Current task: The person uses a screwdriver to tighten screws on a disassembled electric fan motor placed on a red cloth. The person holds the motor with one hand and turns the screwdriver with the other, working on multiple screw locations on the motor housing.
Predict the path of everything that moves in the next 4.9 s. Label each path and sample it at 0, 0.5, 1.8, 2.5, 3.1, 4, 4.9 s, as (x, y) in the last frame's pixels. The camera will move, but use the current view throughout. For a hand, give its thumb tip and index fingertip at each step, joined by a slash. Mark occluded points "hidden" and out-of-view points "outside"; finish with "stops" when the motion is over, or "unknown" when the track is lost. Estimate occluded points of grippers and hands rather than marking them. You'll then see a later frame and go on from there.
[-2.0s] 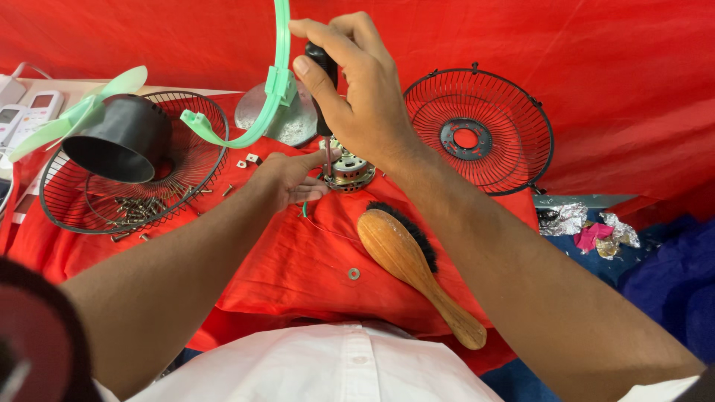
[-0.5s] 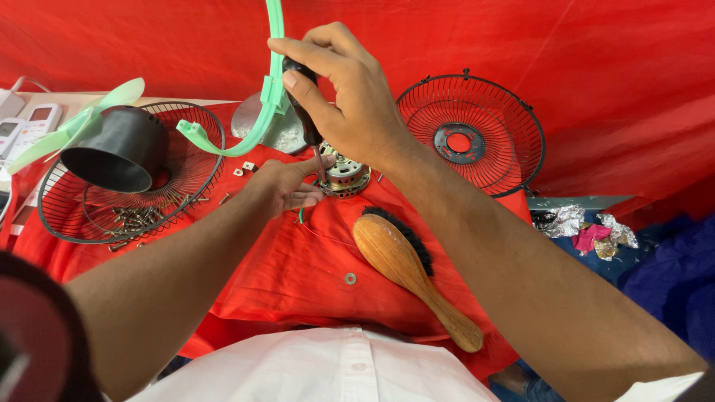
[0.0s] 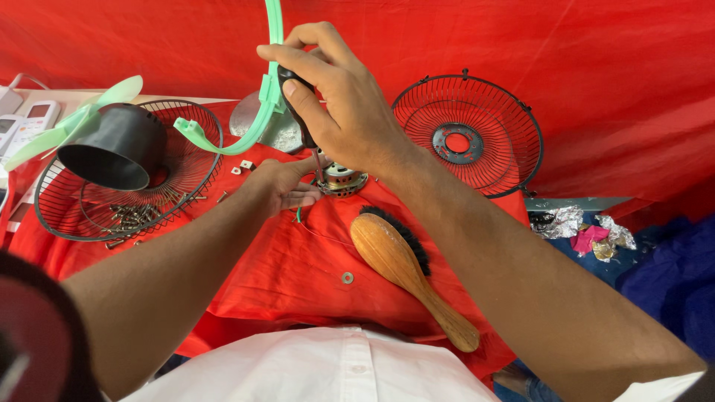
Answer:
right hand: (289, 83)/(260, 53) (294, 82)/(273, 42) (295, 97)/(279, 62) (296, 83)/(271, 57) (297, 87)/(273, 57) (290, 98)/(283, 65) (299, 85)/(284, 51)

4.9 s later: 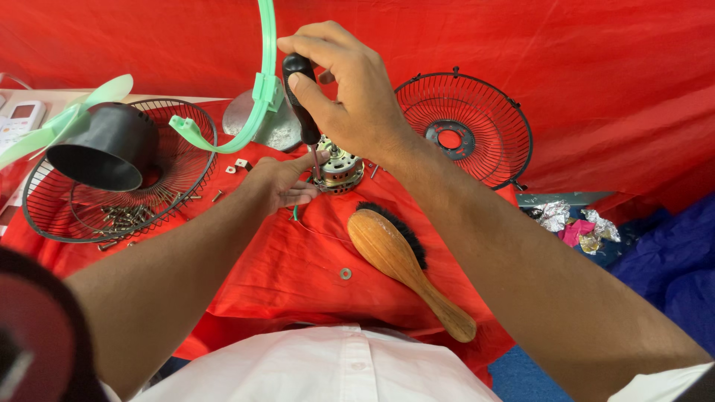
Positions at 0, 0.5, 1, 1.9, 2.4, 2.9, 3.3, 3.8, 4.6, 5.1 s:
right hand: (295, 77)/(280, 42) (299, 75)/(281, 46) (296, 81)/(271, 42) (278, 92)/(271, 57) (263, 93)/(256, 58) (265, 91)/(252, 52) (280, 79)/(253, 30) (268, 85)/(241, 39) (266, 79)/(253, 45) (275, 79)/(247, 40)

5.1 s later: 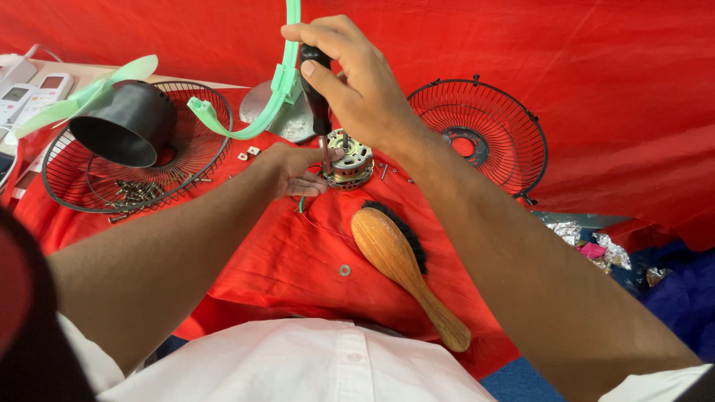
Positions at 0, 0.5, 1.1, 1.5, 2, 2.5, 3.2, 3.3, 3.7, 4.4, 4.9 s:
right hand: (304, 68)/(283, 27) (312, 63)/(289, 24) (302, 72)/(287, 27) (301, 68)/(284, 20) (298, 75)/(280, 28) (299, 80)/(295, 39) (307, 67)/(293, 25) (310, 78)/(290, 25) (297, 74)/(286, 29) (300, 78)/(295, 35) (294, 88)/(281, 40)

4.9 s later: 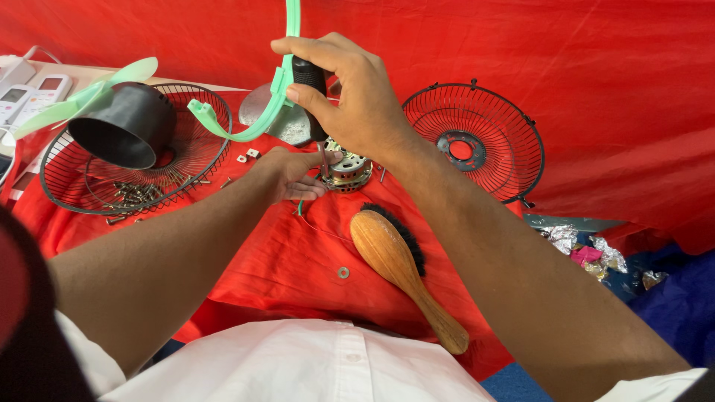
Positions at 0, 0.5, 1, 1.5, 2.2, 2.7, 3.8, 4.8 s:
right hand: (292, 94)/(279, 46) (295, 90)/(282, 45) (295, 91)/(280, 47) (293, 101)/(273, 47) (284, 98)/(287, 65) (278, 110)/(281, 67) (291, 81)/(281, 42) (297, 75)/(285, 36)

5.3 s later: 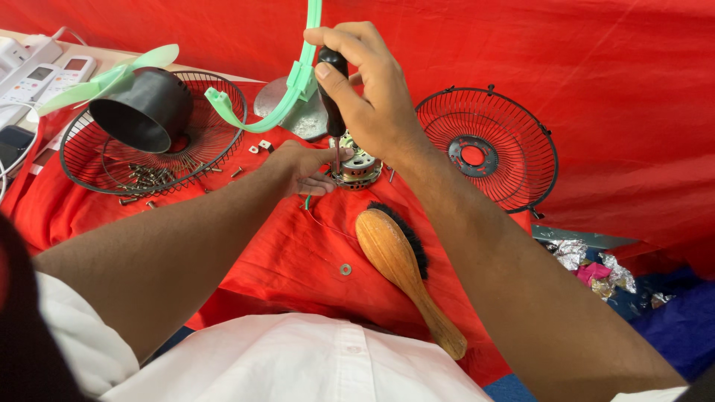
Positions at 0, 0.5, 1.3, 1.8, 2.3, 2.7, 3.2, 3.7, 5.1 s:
black-handled screwdriver: (334, 112) (337, 110) (337, 119) (335, 116) (331, 118) (339, 117) (346, 114) (337, 118) (447, 183)
left hand: (350, 151)/(335, 171) (350, 151)/(335, 171) (347, 149)/(334, 165) (342, 148)/(333, 164) (343, 143)/(332, 157) (342, 144)/(338, 156) (349, 145)/(347, 158) (354, 148)/(349, 163) (369, 189)/(346, 156)
right hand: (317, 68)/(306, 32) (323, 71)/(308, 30) (308, 90)/(312, 61) (305, 85)/(299, 54) (311, 91)/(294, 47) (316, 86)/(314, 51) (324, 86)/(322, 46) (311, 93)/(311, 39) (406, 141)/(413, 140)

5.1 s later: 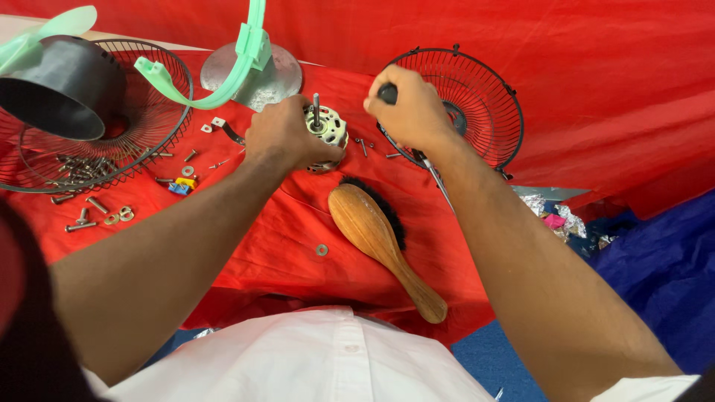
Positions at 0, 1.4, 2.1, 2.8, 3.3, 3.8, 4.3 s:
black-handled screwdriver: (416, 147) (338, 142) (366, 162) (400, 168) (427, 118) (424, 121) (417, 124)
left hand: (335, 157)/(307, 122) (299, 159)/(292, 152) (296, 168)/(305, 165) (304, 160)/(307, 166) (301, 176)/(303, 177) (311, 187)/(311, 185) (314, 190)/(311, 186)
right hand: (370, 103)/(378, 101) (314, 142)/(314, 132) (313, 153)/(316, 144) (356, 104)/(364, 107) (363, 124)/(362, 123) (365, 133)/(365, 125) (367, 128)/(356, 120)

